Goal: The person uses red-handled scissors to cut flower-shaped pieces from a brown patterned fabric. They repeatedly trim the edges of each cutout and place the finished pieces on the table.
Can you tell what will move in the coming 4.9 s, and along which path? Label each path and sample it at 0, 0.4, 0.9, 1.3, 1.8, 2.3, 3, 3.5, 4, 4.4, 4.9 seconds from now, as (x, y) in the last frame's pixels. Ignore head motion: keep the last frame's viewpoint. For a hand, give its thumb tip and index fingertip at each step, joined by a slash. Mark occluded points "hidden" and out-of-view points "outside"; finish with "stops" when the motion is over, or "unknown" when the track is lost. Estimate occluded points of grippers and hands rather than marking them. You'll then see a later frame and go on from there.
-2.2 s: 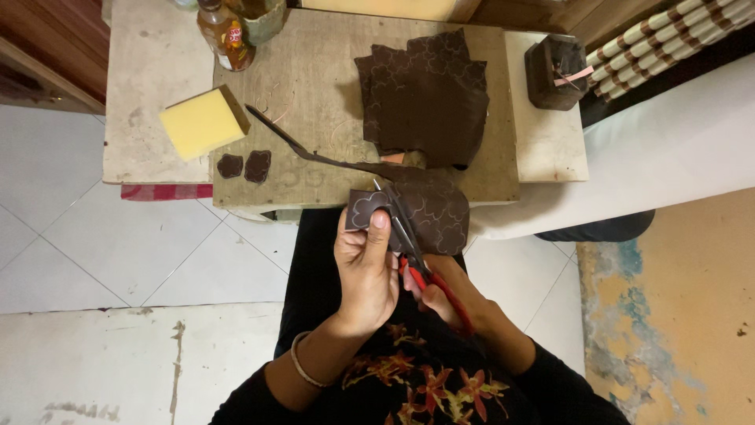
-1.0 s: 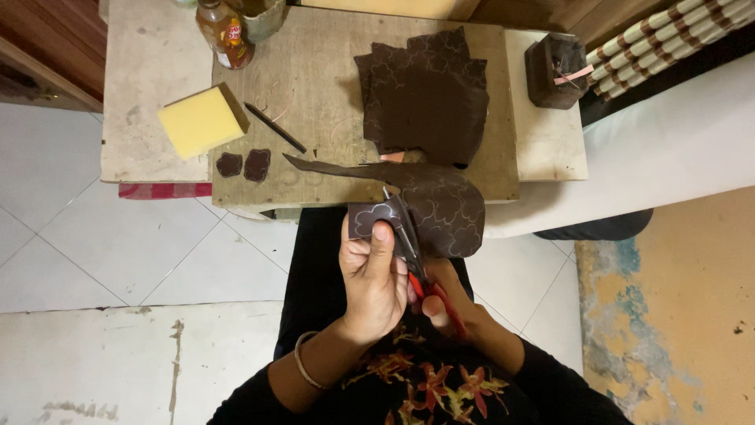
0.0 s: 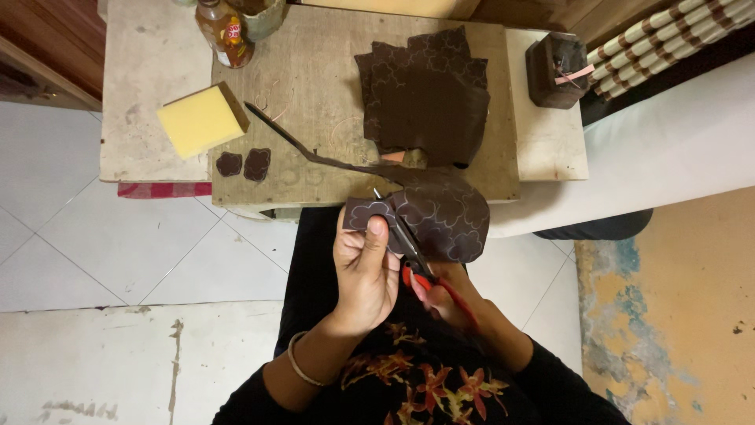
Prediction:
red-handled scissors: (420, 262) (408, 248) (436, 236) (435, 231) (428, 259) (429, 261) (437, 261) stops
brown flower-patterned fabric sheet: (436, 213) (406, 197) (374, 111) (370, 121) stops
small brown flower cutout: (366, 215) (339, 180) (352, 180) (363, 180) (395, 217) (398, 227) (396, 232) (390, 232) (386, 232) (385, 233) (391, 236)
left hand: (374, 222)/(382, 206) (348, 176)/(355, 177) (348, 139)/(338, 137) (364, 189)/(368, 180) (399, 225)/(401, 224) (403, 236)/(408, 237) (399, 240)/(402, 233) (395, 241)/(396, 237) (394, 234)/(395, 233) (395, 235)/(394, 235) (399, 236)/(397, 240)
right hand: (418, 296)/(424, 295) (422, 263)/(412, 283) (445, 251)/(437, 270) (433, 258)/(426, 250) (437, 304)/(411, 265) (451, 306)/(414, 276) (466, 307)/(439, 285) (476, 308)/(454, 287) (479, 309)/(450, 287) (478, 309)/(453, 287) (481, 310)/(444, 285)

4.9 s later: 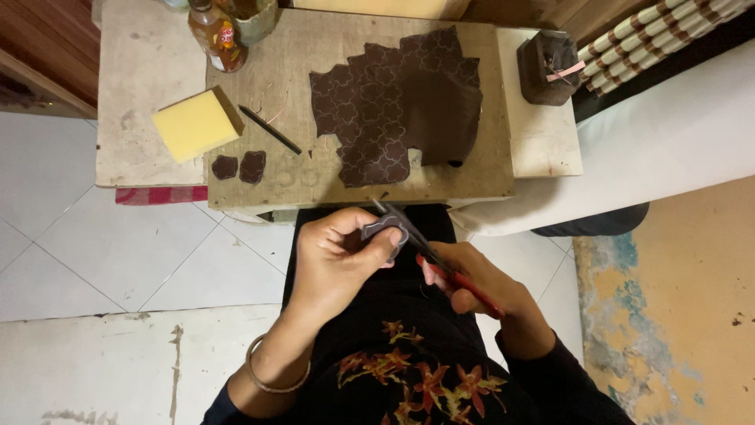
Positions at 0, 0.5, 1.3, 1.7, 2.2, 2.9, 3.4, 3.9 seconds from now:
red-handled scissors: (433, 257) (428, 257) (418, 252) (423, 251) (429, 248) (434, 252) (420, 248) (436, 250)
small brown flower cutout: (385, 231) (385, 231) (379, 218) (376, 220) (374, 216) (371, 216) (377, 214) (379, 214)
left hand: (392, 232)/(391, 236) (394, 229)/(392, 235) (396, 219)/(394, 221) (394, 222)/(390, 224) (394, 219)/(391, 218) (389, 227)/(383, 227) (399, 214)/(395, 215) (400, 226)/(395, 224)
right hand: (475, 302)/(439, 281) (453, 290)/(433, 282) (445, 296)/(415, 275) (417, 276)/(425, 275) (461, 292)/(431, 271) (467, 294)/(444, 274) (433, 290)/(422, 276) (468, 293)/(444, 276)

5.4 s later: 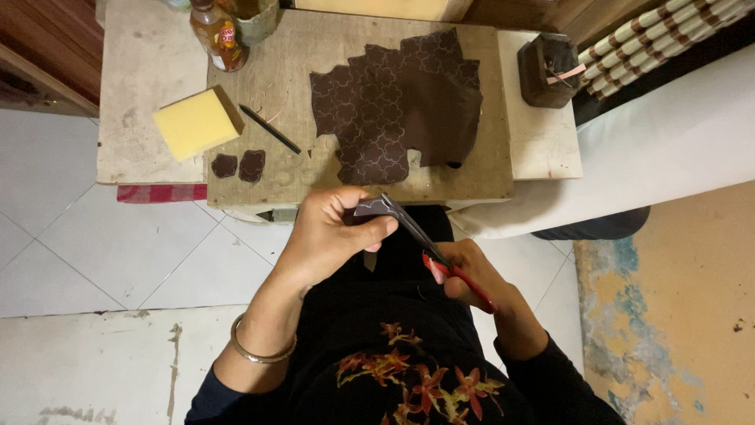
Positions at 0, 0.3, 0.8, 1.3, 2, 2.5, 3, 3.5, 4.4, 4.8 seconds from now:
red-handled scissors: (433, 250) (443, 227) (449, 216) (450, 213) (425, 238) (425, 240) (439, 223) (443, 225) (443, 231) (447, 225)
small brown flower cutout: (373, 209) (377, 206) (410, 239) (394, 218) (381, 217) (383, 220) (300, 178) (250, 164) (238, 167) (238, 167)
left hand: (390, 223)/(391, 217) (377, 214)/(394, 200) (397, 221)/(406, 215) (390, 224)/(394, 214) (384, 225)/(386, 204) (385, 227)/(388, 210) (291, 182)/(293, 170) (258, 158)/(249, 140) (336, 163)/(307, 147) (360, 168)/(347, 147)
right hand: (460, 290)/(448, 278) (436, 257)/(435, 253) (422, 239)/(421, 233) (419, 229)/(418, 232) (434, 272)/(412, 256) (438, 271)/(427, 267) (440, 247)/(439, 253) (441, 245)/(442, 253) (435, 250)/(445, 254) (440, 242)/(438, 253)

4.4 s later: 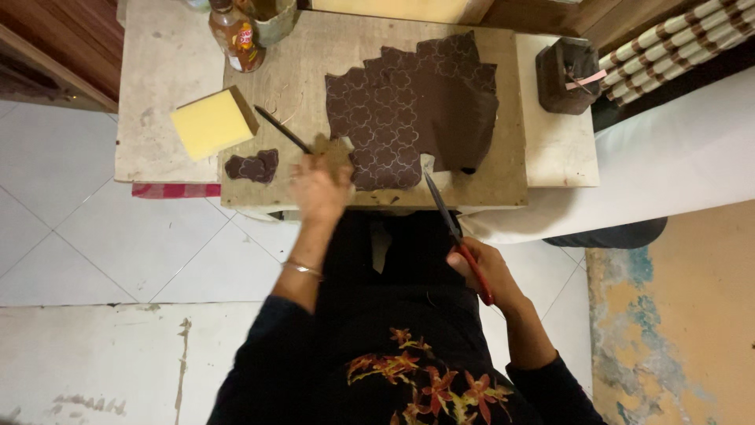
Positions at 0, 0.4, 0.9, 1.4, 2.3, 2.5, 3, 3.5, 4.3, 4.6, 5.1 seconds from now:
red-handled scissors: (455, 238) (460, 232) (448, 210) (477, 205) (432, 265) (425, 282) (427, 280) (425, 266) (432, 272) stops
brown flower-patterned fabric sheet: (375, 123) (379, 122) (383, 154) (420, 193) (331, 160) (347, 170) (325, 172) (346, 180) stops
left hand: (349, 166)/(321, 150) (373, 172)/(360, 151) (392, 189)/(381, 165) (380, 214)/(401, 217) (368, 200)/(379, 186) (376, 209)/(384, 192) (378, 210)/(384, 200) (401, 217)/(411, 230) (400, 224)/(410, 218) stops
right hand: (447, 257)/(456, 261) (453, 250)/(450, 261) (426, 204)/(418, 214) (435, 215)/(442, 218) (436, 300)/(419, 286) (434, 324)/(413, 295) (431, 322)/(413, 288) (430, 313)/(415, 284) (453, 317)/(430, 296) stops

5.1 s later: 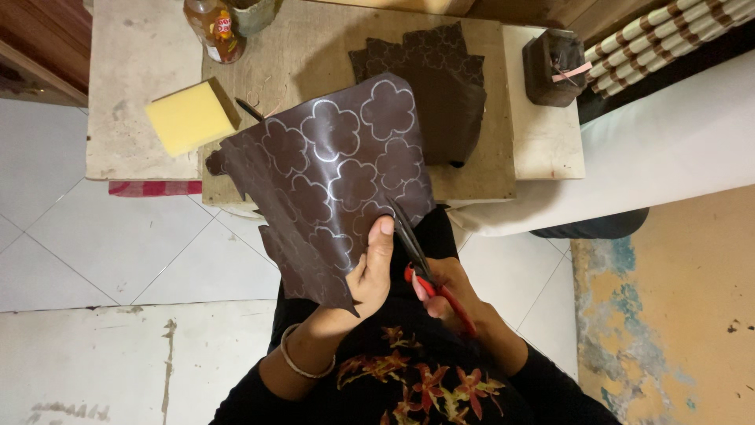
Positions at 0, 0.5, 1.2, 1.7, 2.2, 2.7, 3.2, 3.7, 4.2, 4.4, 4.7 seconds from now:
red-handled scissors: (423, 270) (431, 275) (493, 207) (510, 218) (443, 242) (412, 260) (414, 258) (419, 259) (428, 258) (430, 255) (436, 253)
brown flower-patterned fabric sheet: (332, 179) (337, 159) (400, 202) (417, 217) (321, 152) (351, 159) (354, 166) (357, 167) (365, 169) (369, 170) (373, 172)
left hand: (388, 221)/(399, 215) (330, 209)/(328, 197) (392, 250)/(395, 214) (387, 244)/(423, 218) (367, 224)/(363, 202) (381, 229)/(377, 211) (390, 229)/(385, 215) (393, 229)/(394, 227) (394, 233)/(392, 225) stops
right hand: (441, 312)/(425, 296) (461, 326)/(425, 286) (445, 220)/(443, 199) (464, 220)/(465, 195) (443, 283)/(427, 256) (425, 318)/(407, 276) (423, 313)/(406, 275) (439, 308)/(413, 272) (446, 306)/(428, 270) (449, 302)/(433, 268) (455, 304)/(445, 268)

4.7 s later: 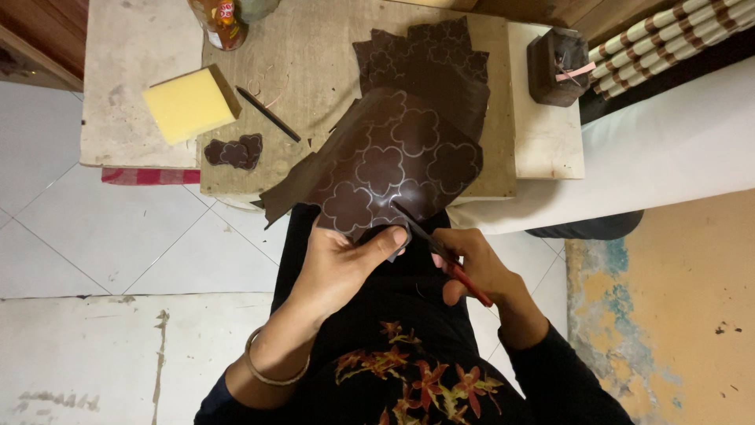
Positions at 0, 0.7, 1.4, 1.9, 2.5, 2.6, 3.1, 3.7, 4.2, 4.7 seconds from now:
red-handled scissors: (439, 249) (451, 249) (445, 250) (425, 222) (416, 215) (416, 214) (414, 214) (417, 220) (415, 219) (429, 214)
brown flower-patterned fabric sheet: (380, 165) (391, 168) (392, 162) (384, 131) (382, 131) (382, 131) (379, 134) (393, 148) (394, 145) (385, 114)
left hand: (402, 232)/(400, 224) (399, 240)/(399, 228) (398, 228)/(397, 202) (384, 193)/(382, 168) (379, 189)/(382, 168) (378, 189)/(381, 168) (373, 188)/(377, 166) (375, 202)/(384, 172) (373, 203)/(381, 172) (358, 155)/(354, 137)
right hand: (458, 300)/(447, 264) (471, 299)/(471, 259) (468, 297)/(461, 273) (425, 243)/(435, 248) (418, 228)/(419, 238) (417, 226)/(419, 238) (413, 224)/(428, 241) (416, 238)/(429, 242) (418, 240)/(431, 244) (423, 224)/(428, 240)

